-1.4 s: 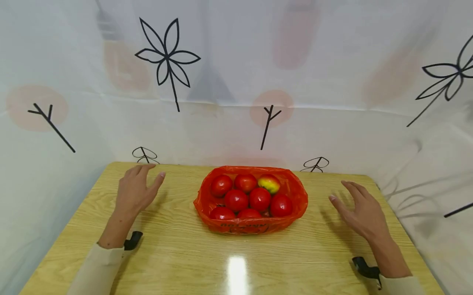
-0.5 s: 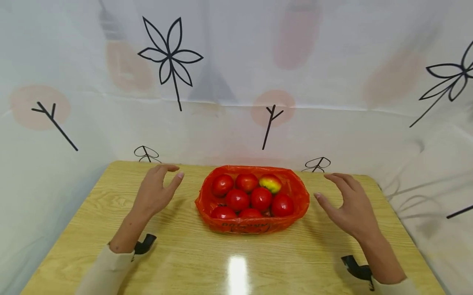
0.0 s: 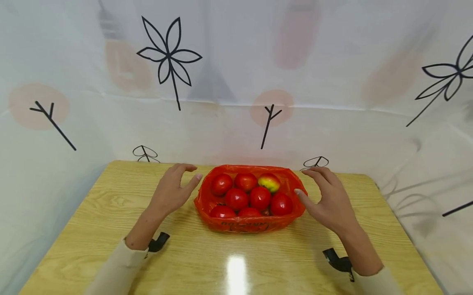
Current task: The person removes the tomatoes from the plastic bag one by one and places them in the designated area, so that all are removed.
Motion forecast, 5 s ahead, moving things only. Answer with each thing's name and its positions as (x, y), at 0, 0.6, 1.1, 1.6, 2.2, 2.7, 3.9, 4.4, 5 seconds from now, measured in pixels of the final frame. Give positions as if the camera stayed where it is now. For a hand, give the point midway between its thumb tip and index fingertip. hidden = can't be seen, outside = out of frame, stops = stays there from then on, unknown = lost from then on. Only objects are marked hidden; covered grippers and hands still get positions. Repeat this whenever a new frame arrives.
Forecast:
left hand: (205, 173) (216, 173) (219, 173) (215, 178) (215, 179) stops
right hand: (307, 184) (292, 189) (284, 192) (283, 196) (281, 204) (281, 209) (282, 210) (284, 206) (288, 200)

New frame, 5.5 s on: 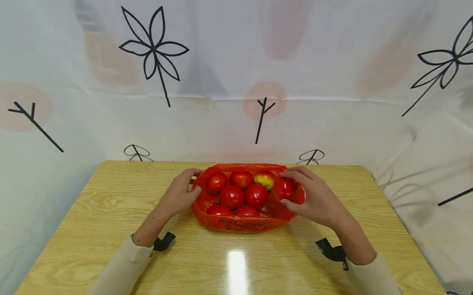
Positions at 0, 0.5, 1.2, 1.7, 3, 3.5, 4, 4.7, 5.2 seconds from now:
red tomato: (285, 188) (296, 182) (307, 175) (313, 173) (313, 174) stops
right hand: (289, 191) (299, 183) (310, 176) (317, 174) (318, 173) (318, 175) (318, 176) (318, 176) (319, 172)

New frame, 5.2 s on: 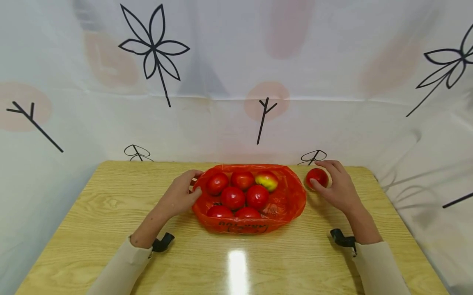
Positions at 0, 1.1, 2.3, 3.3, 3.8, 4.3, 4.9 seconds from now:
right hand: (321, 173) (312, 172) (284, 186) (267, 196) (262, 201) stops

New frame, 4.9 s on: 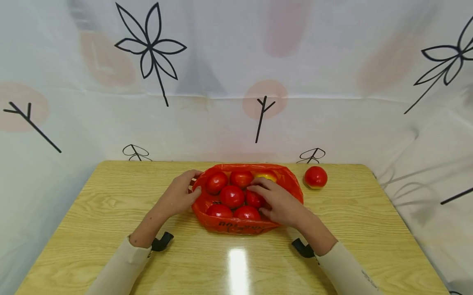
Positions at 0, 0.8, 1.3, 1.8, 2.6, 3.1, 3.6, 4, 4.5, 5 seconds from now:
red tomato: (256, 197) (259, 195) (265, 188) (277, 180) (302, 168) (315, 166) (327, 166) (336, 168) (340, 173) (338, 177)
right hand: (260, 201) (263, 197) (270, 192) (283, 183) (307, 172) (319, 169) (331, 168) (340, 169) (346, 172) (344, 178)

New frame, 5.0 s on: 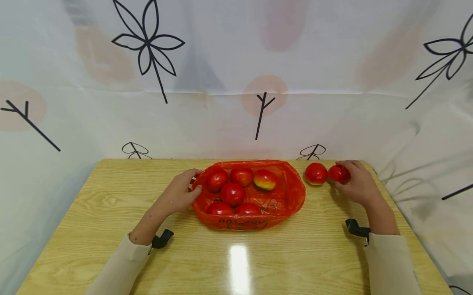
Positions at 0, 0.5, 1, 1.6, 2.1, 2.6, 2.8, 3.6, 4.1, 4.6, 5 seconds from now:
right hand: (344, 174) (342, 174) (341, 173) (336, 166) (320, 167) (304, 172) (296, 176) (266, 197) (257, 214) (253, 224) (253, 223)

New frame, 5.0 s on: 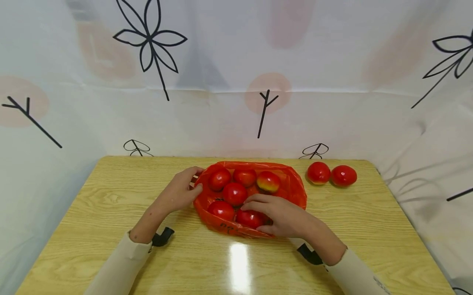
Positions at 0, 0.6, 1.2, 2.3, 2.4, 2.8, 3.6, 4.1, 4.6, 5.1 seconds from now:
red tomato: (251, 217) (251, 216) (254, 210) (301, 180) (305, 179) (324, 175) (359, 173) (370, 171) (375, 174) (371, 176)
right hand: (255, 222) (256, 220) (260, 213) (308, 184) (314, 183) (333, 179) (367, 175) (379, 173) (384, 174) (382, 176)

